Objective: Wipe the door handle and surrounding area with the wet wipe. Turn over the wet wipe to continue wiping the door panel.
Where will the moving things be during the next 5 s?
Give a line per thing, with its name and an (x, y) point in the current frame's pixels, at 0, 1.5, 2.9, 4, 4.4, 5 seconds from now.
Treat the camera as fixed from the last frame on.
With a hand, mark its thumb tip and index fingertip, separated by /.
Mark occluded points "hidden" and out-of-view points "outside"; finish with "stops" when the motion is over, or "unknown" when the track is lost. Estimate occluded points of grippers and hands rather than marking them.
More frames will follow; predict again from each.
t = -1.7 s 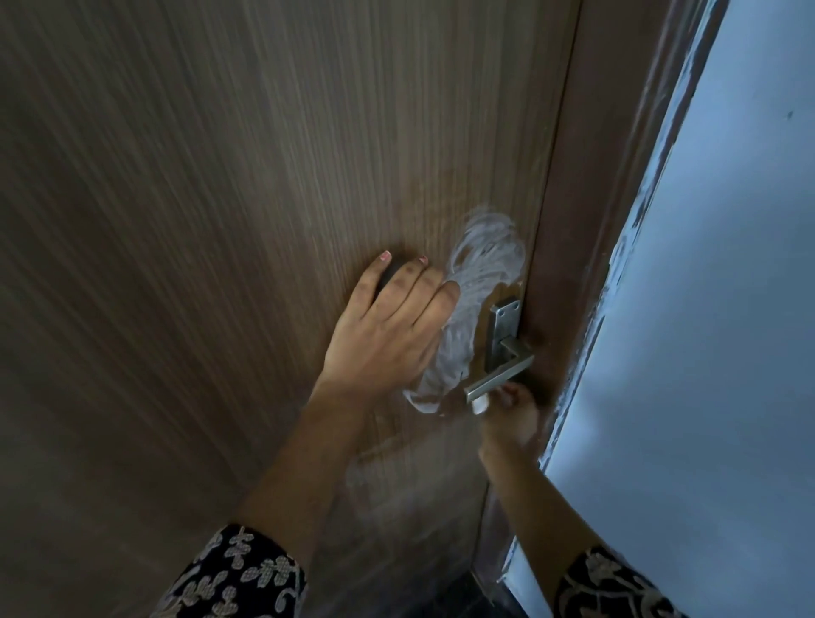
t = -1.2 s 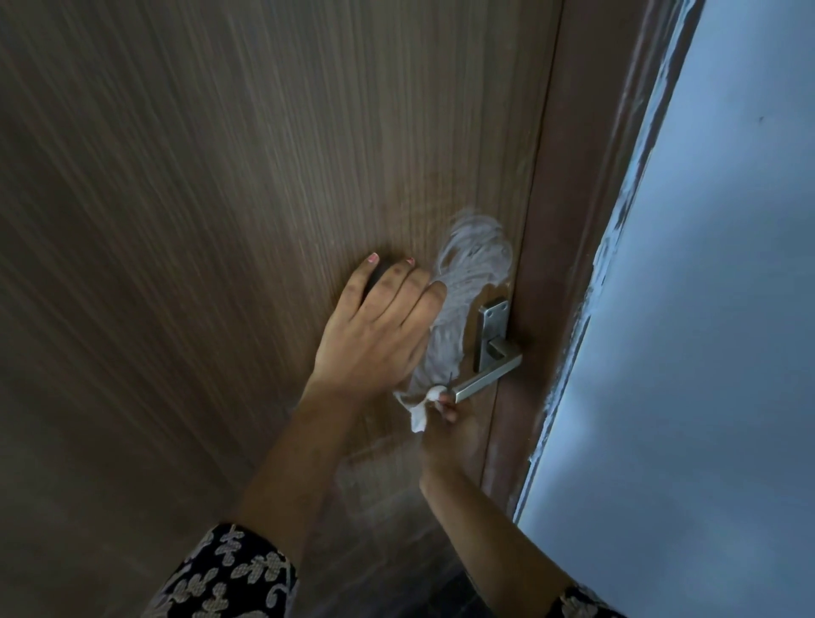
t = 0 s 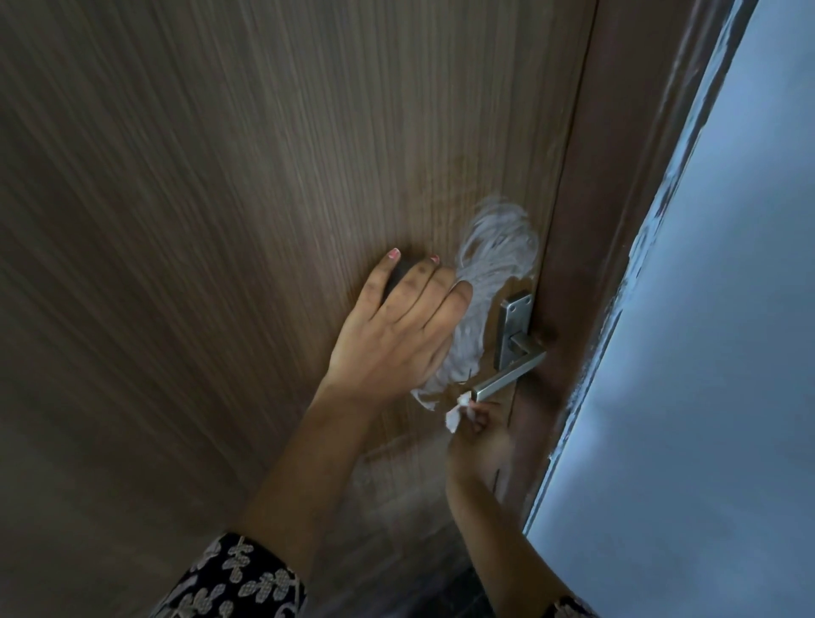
white wet wipe: (458, 410) (470, 419) (475, 463) (571, 371) (589, 365) (576, 249)
left hand: (450, 309)/(452, 282) (435, 415)/(435, 424) (459, 450)/(419, 391) (533, 375)/(532, 411) (571, 341)/(605, 366) (384, 301)/(357, 246)
right hand: (471, 407)/(468, 397) (504, 377)/(502, 378) (532, 430)/(520, 384) (592, 327)/(617, 333) (562, 397)/(579, 351) (579, 249)/(591, 227)

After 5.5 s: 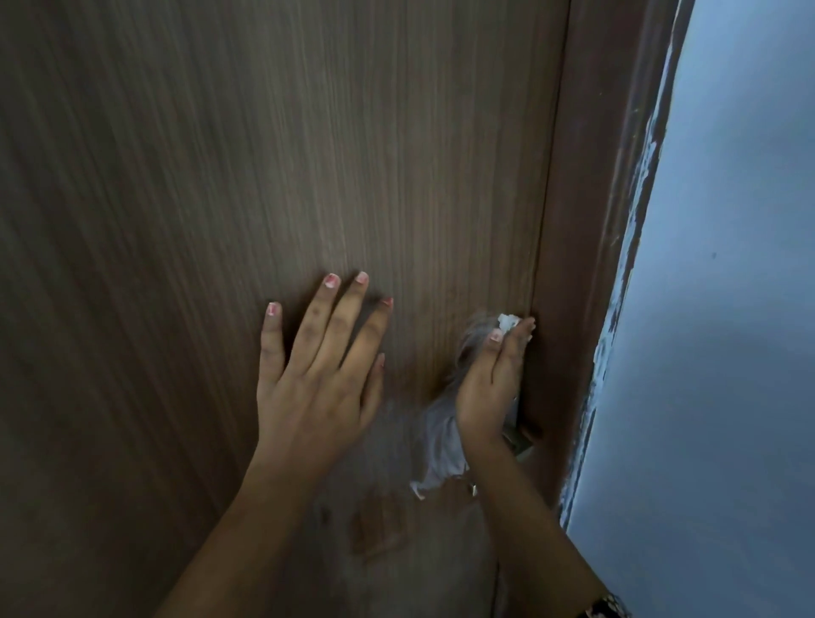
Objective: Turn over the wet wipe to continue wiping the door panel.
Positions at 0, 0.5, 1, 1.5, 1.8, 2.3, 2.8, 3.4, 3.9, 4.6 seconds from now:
white wet wipe: (507, 324) (463, 340) (492, 350) (487, 324) (502, 350) (485, 354) (514, 358) (474, 375) (444, 420) (466, 421)
left hand: (369, 346)/(370, 293) (378, 349)/(380, 293) (390, 356)/(395, 306) (391, 360)/(398, 311) (390, 362)/(396, 313) (392, 359)/(396, 313) (390, 361)/(395, 317) (392, 362)/(397, 319) (395, 365)/(400, 323) (394, 365)/(397, 329)
right hand: (496, 334)/(528, 317) (431, 363)/(483, 327) (463, 368)/(511, 338) (465, 346)/(507, 310) (482, 357)/(517, 341) (462, 366)/(504, 344) (523, 366)/(520, 348) (486, 387)/(478, 374) (452, 433)/(446, 417) (473, 423)/(463, 414)

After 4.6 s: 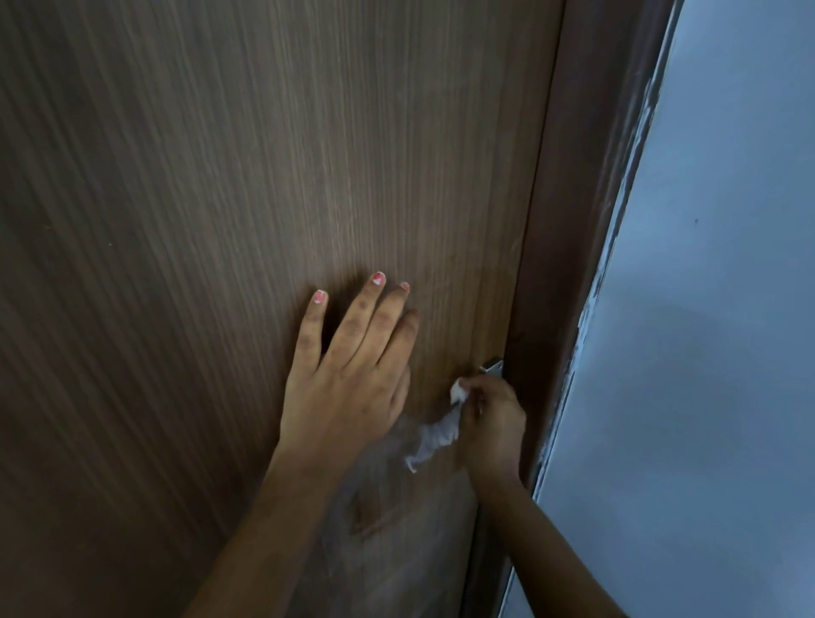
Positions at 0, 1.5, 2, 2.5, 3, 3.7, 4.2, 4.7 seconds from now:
white wet wipe: (458, 391) (438, 439) (454, 414) (460, 391) (428, 418) (494, 433) (533, 448) (533, 479)
left hand: (400, 337)/(400, 300) (407, 359)/(408, 323) (407, 360)/(407, 326) (406, 359)/(405, 325) (396, 357)/(397, 323) (497, 466)/(473, 425) (536, 467)/(544, 457) (484, 464)/(494, 443)
right hand: (465, 393)/(456, 384) (390, 494)/(431, 442) (400, 465)/(442, 415) (406, 442)/(448, 394) (375, 485)/(414, 421) (510, 453)/(501, 416) (543, 466)/(536, 425) (587, 466)/(578, 446)

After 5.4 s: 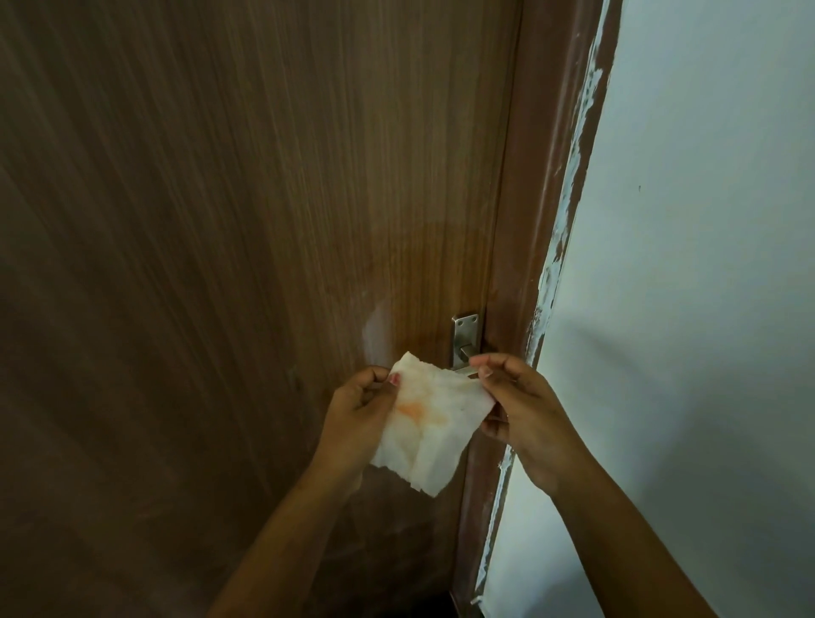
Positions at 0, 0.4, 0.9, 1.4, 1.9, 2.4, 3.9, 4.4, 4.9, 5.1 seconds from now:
white wet wipe: (428, 420) (428, 418) (414, 415) (487, 315) (471, 235) (413, 241) hidden hidden (438, 271) (440, 258)
left hand: (392, 376)/(405, 380) (409, 384)/(425, 383) (392, 383)/(408, 380) (368, 322)/(362, 290) (312, 262)/(306, 221) (321, 265)/(315, 219) (332, 348)/(349, 309) (336, 353)/(351, 318) stops
right hand: (479, 372)/(467, 359) (430, 377)/(421, 334) (410, 377)/(435, 309) (501, 292)/(510, 286) (441, 259)/(471, 236) (360, 281)/(405, 239) unknown

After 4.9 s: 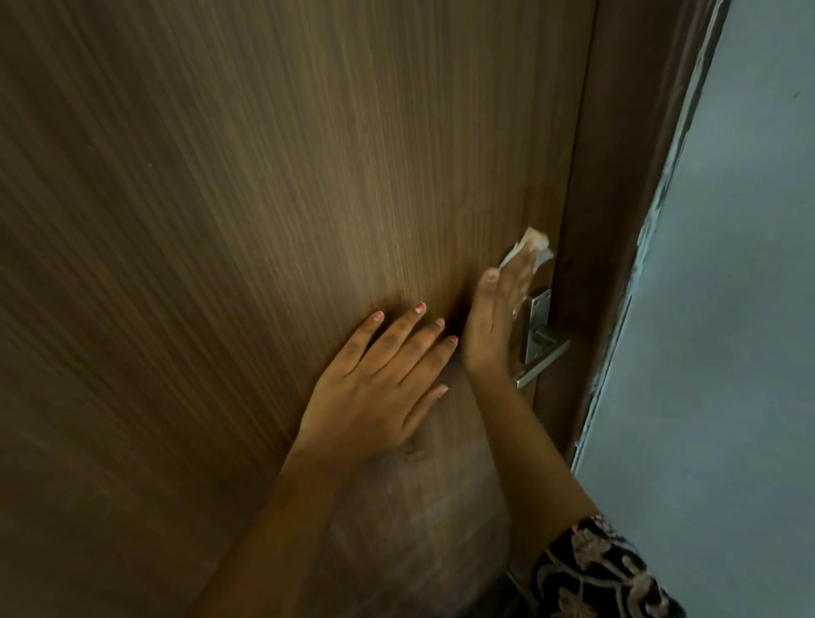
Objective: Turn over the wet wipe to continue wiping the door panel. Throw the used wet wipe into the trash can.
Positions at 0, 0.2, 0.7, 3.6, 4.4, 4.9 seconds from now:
white wet wipe: (530, 246) (533, 229) (539, 260) (449, 301) outside outside
left hand: (436, 373)/(438, 325) (440, 372)/(444, 324) (463, 355)/(466, 309) (380, 382)/(380, 321) outside outside
right hand: (511, 224)/(542, 213) (504, 245)/(534, 224) (504, 271)/(534, 257) (475, 299)/(454, 287) outside outside

